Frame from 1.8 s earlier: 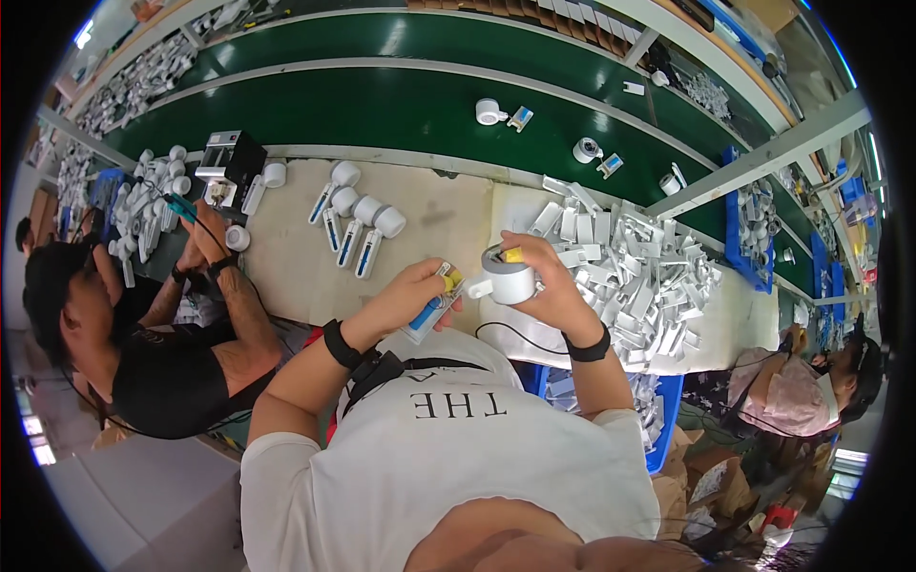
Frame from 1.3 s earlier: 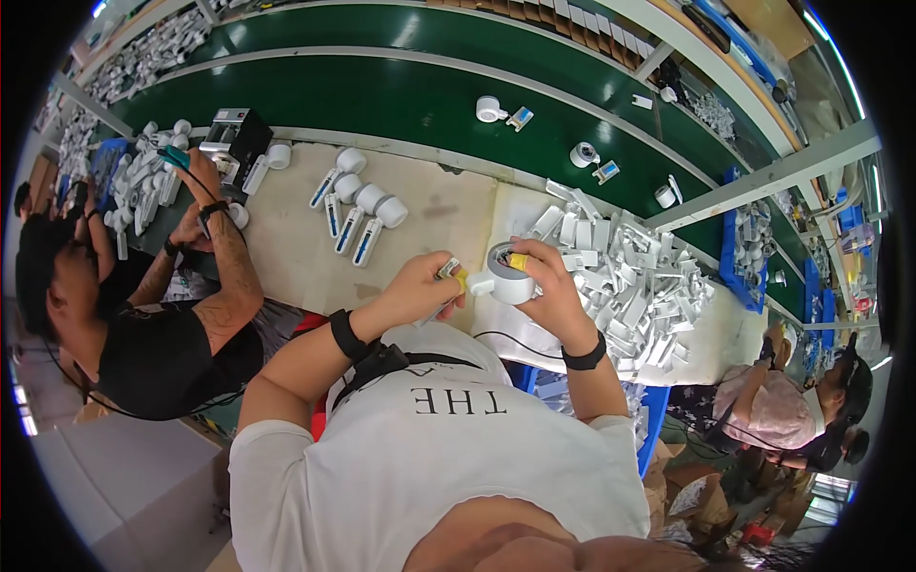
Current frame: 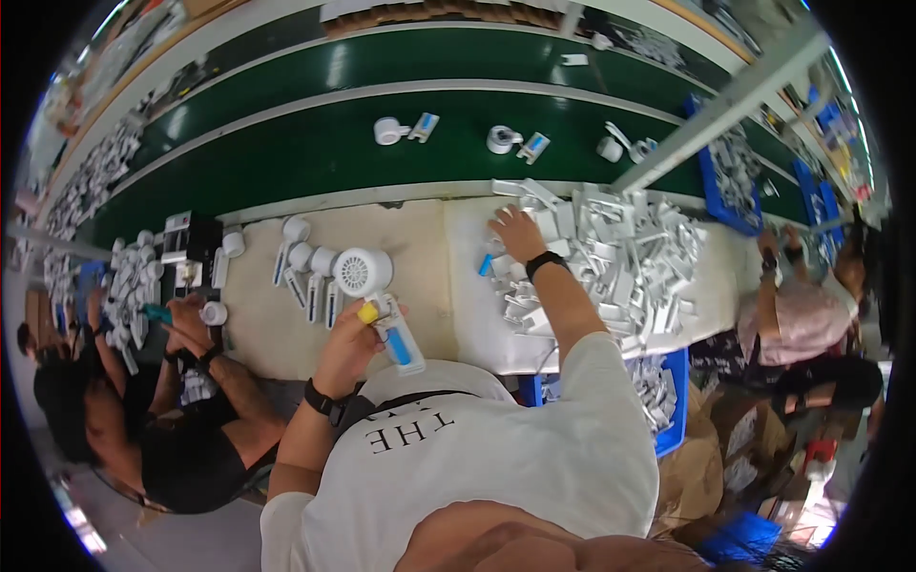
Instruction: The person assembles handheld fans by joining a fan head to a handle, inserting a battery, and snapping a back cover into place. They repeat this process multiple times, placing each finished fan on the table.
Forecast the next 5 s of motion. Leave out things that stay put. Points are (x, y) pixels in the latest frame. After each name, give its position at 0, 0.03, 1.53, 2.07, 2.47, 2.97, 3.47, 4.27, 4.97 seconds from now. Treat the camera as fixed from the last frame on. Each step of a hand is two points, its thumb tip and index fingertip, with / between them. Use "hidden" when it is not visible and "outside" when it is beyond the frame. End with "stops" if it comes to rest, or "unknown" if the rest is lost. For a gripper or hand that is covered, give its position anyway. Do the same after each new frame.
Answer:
white round fan head: (362, 272) (359, 269) (333, 272) (372, 273) (357, 289) (348, 269) stops
white fan handle with blue battery: (398, 340) (400, 336) (396, 311) (361, 309) (344, 308) (328, 307) stops
white handle back cover: hidden hidden (392, 322) (361, 315) (345, 311) (332, 308) stops
white round fan head: (388, 132) (388, 132) (388, 132) (388, 132) (388, 132) (324, 135) (329, 270) (410, 351) (412, 356)
white fan handle with blue battery: (424, 127) (424, 127) (424, 127) (424, 127) (360, 105) (304, 126) (236, 311) (263, 485) (268, 445)
left hand: (365, 306)/(389, 299) (364, 304)/(386, 296) (363, 298)/(363, 275) (370, 294)/(360, 292) (353, 311)/(335, 292) (355, 243)/(374, 240) (382, 272)/(397, 268) (421, 341)/(424, 333) (422, 339)/(422, 329)
right hand: (506, 234)/(496, 224) (508, 234)/(495, 225) (404, 327)/(410, 321) (443, 290)/(444, 285) (397, 147)/(388, 134) (371, 198)/(379, 191) (427, 318)/(435, 276) (467, 311)/(462, 294) (470, 327)/(463, 285)

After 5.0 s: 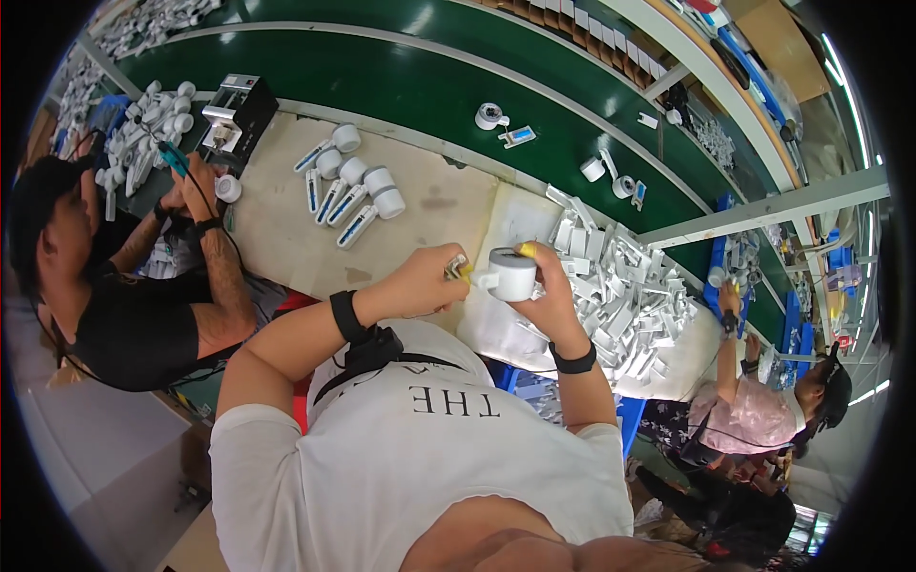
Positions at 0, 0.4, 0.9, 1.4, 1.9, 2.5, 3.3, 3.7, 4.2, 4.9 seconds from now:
white round fan head: (511, 275) (515, 266) (512, 274) (498, 283) (480, 273) (440, 179) (414, 201) (412, 209) (401, 189) (420, 162)
white fan handle with blue battery: (455, 269) (442, 284) (451, 266) (459, 287) (444, 305) (491, 220) (483, 234) (484, 240) (494, 245) (508, 192)
white handle back cover: hidden hidden hidden hidden hidden (564, 221) (465, 244) (457, 246) (450, 239) (468, 216)
left hand: (461, 284)/(463, 277) (468, 277)/(469, 272) (461, 285)/(463, 276) (451, 309)/(448, 289) (446, 293)/(448, 293) (445, 214)/(458, 209) (428, 227)/(440, 214) (436, 228)/(445, 216) (435, 214)/(444, 195) (448, 189)/(454, 173)
right hand: (503, 292)/(520, 249) (502, 296)/(523, 241) (511, 292)/(522, 248) (494, 306)/(488, 258) (492, 262)/(481, 245) (553, 230)/(566, 217) (465, 265)/(484, 224) (455, 263)/(475, 222) (471, 247)/(454, 251) (489, 221)/(479, 224)

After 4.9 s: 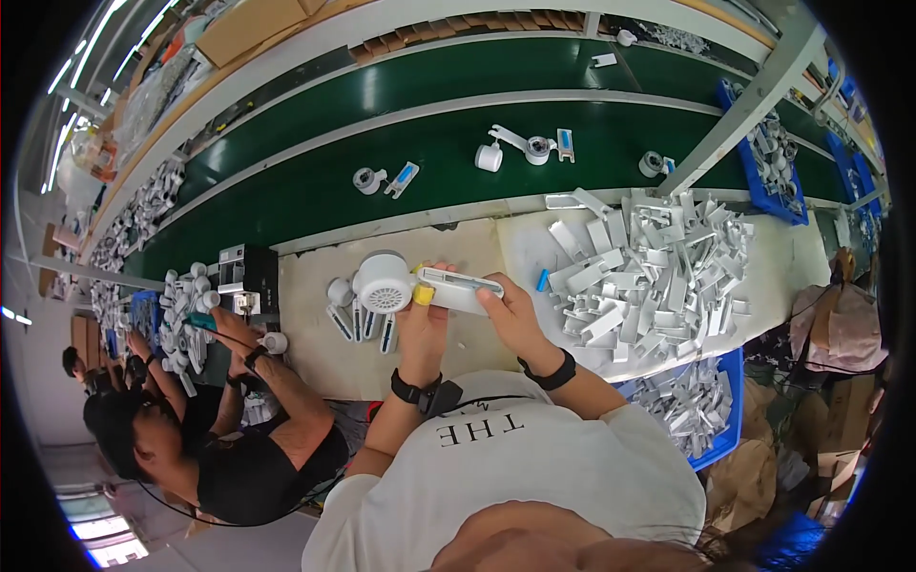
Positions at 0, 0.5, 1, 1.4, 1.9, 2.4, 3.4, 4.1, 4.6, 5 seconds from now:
white round fan head: (384, 283) (389, 279) (411, 273) (405, 280) (408, 283) (375, 279) (444, 277) (417, 291) (411, 294) (414, 301)
white fan handle with blue battery: (459, 285) (457, 285) (458, 287) (452, 287) (464, 292) (451, 284) (494, 341) (471, 296) stops
white handle back cover: (459, 296) (456, 295) (457, 296) (451, 296) (468, 301) (526, 308) (479, 297) (476, 305) (476, 329) (469, 338)
left hand: (426, 285)/(427, 264) (424, 282)/(430, 265) (429, 279)/(445, 268) (422, 281)/(439, 270) (440, 291)/(451, 274) (406, 284)/(419, 264) (462, 303)/(476, 297) (446, 299)/(451, 280) (441, 304)/(446, 282) (450, 315)/(445, 286)
right hand: (480, 292)/(478, 292) (474, 292)/(482, 296) (464, 312)/(487, 308) (456, 320)/(482, 312) (475, 313)/(477, 278) (502, 323)/(517, 290) (477, 320)/(475, 287) (492, 316)/(485, 271) (490, 330)/(474, 293) (479, 347)/(464, 313)

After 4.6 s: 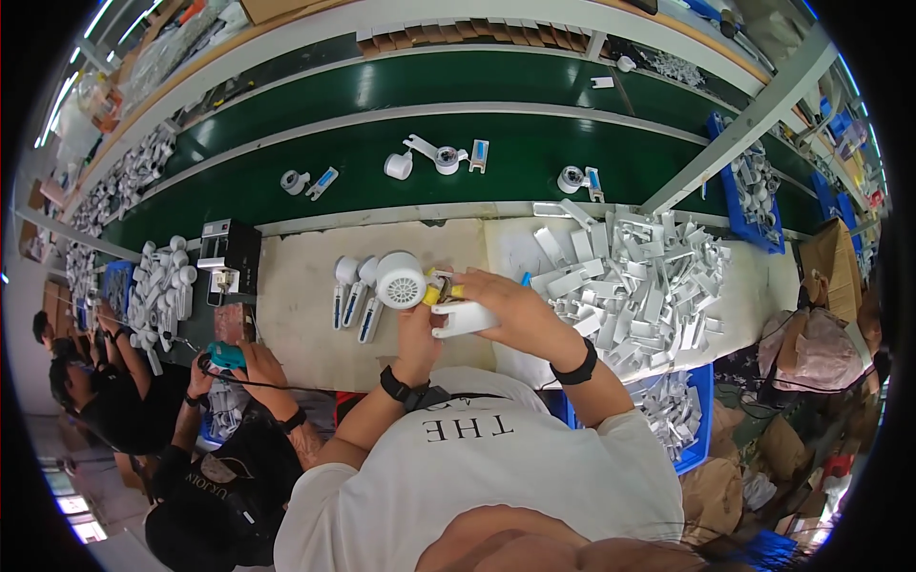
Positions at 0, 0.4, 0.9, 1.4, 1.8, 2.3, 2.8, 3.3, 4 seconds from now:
white round fan head: (401, 282) (403, 289) (402, 288) (393, 289) (402, 295) (398, 292) (398, 293) (382, 298) (364, 292)
white handle back cover: (465, 319) (457, 327) (453, 328) (454, 334) (452, 335) (469, 305) (463, 305) (440, 304) (439, 307)
left hand: (429, 294)/(435, 274) (438, 306)/(435, 277) (435, 304)/(433, 273) (430, 300)/(430, 275) (438, 306)/(436, 277) (432, 300)/(429, 275) (432, 299)/(436, 276) (424, 300)/(421, 277) (407, 296)/(404, 272)
right hand: (477, 322)/(467, 283) (466, 338)/(455, 301) (466, 333)/(455, 302) (464, 339)/(459, 307) (464, 339)/(459, 309) (470, 333)/(467, 286) (477, 317)/(471, 275) (461, 318)/(456, 273) (464, 307)/(457, 299)

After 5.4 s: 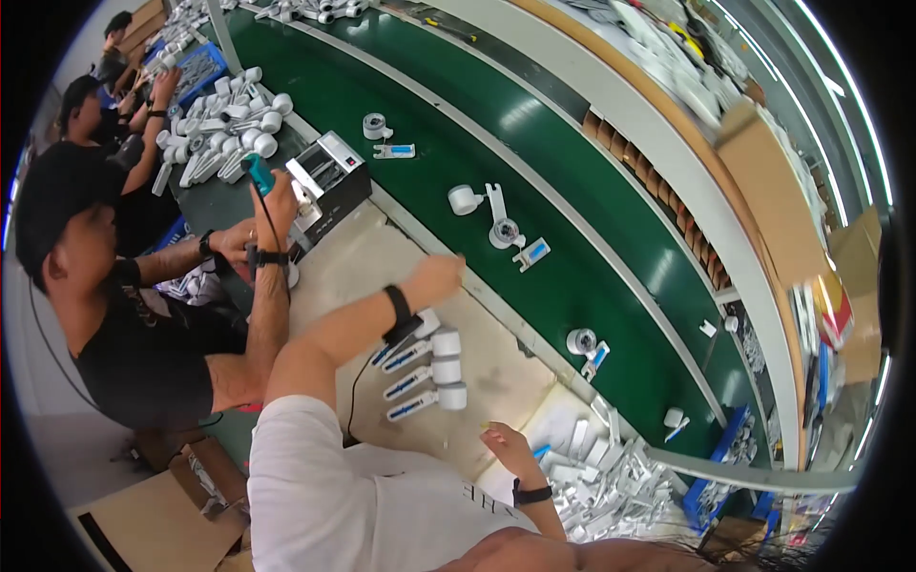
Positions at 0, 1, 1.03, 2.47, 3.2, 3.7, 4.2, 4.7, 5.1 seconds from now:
white round fan head: (375, 126) (414, 148) (419, 148) (545, 548) (549, 550) (485, 541) (507, 490) (577, 420) (574, 431)
white fan handle with blue battery: (395, 150) (446, 162) (452, 166) (502, 535) (472, 535) (485, 496) (552, 452) (531, 424) (538, 453)
white round fan head: (504, 233) (511, 353) (514, 366) hidden (515, 447) stops
white round fan head: (580, 342) (580, 342) (580, 342) (580, 342) (580, 342) (580, 342) (580, 342) (580, 342) (521, 269)
white fan handle with blue battery: (595, 360) (595, 360) (595, 360) (595, 360) (595, 360) (595, 360) (595, 360) (508, 290) (512, 297)
white round fan head: (464, 200) (445, 200) (447, 200) hidden hidden hidden hidden (445, 452) (445, 452)
left hand: (451, 281)/(450, 275) (447, 169)/(443, 166) (451, 175)/(447, 173) (472, 494)/(503, 503) (500, 489)/(514, 479) (504, 464)/(510, 458) (547, 440)/(562, 426) (512, 297)/(497, 296) (519, 289)/(516, 287)
right hand: (484, 436)/(487, 424) (503, 359)/(510, 328) (504, 374)/(513, 342) (516, 535)/(534, 486) (554, 543)/(552, 497) (482, 510)/(483, 474) (535, 450)/(531, 442) (528, 437)/(539, 419) (531, 458)/(546, 443)

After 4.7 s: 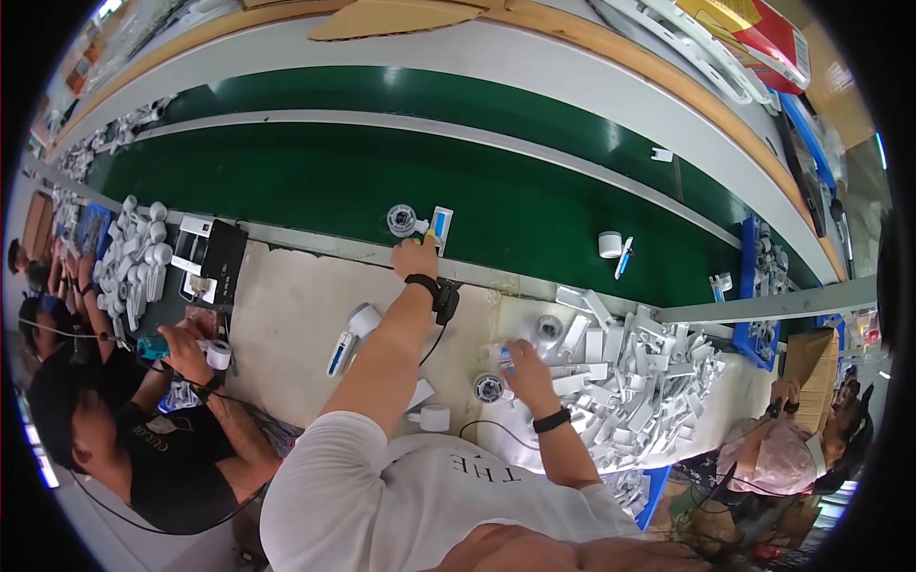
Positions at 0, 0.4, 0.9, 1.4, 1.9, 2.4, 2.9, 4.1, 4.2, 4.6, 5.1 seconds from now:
white fan handle with blue battery: (504, 353) (520, 382) (530, 376) stops
white round fan head: (402, 220) (416, 210) (497, 432) (504, 432) (525, 444) (516, 466) (482, 447) (392, 381) (392, 386) (383, 384) (394, 381)
white fan handle with blue battery: (438, 229) (442, 236) (466, 485) (454, 478) (451, 486) (468, 471) (450, 469) (452, 430) (450, 434) (443, 430) (444, 419)
white handle back cover: hidden hidden hidden hidden hidden hidden hidden (478, 406) (478, 407) (506, 396) (449, 438)
left hand: (428, 238)/(417, 245) (424, 229)/(422, 228) (467, 449)/(476, 432) (446, 436)/(457, 420) (469, 456)/(475, 441) (472, 461)/(471, 440) (457, 468)/(457, 454) (416, 408)/(427, 392) stops
right hand: (511, 366)/(512, 344) (517, 389)/(524, 368) (490, 453)/(502, 392) (498, 456)/(518, 404) (512, 454)/(540, 428) (524, 474)/(533, 438) (488, 466)/(482, 426) (489, 421)/(496, 424) (487, 428)/(495, 414) (491, 414)/(498, 398) (453, 454)/(464, 420)

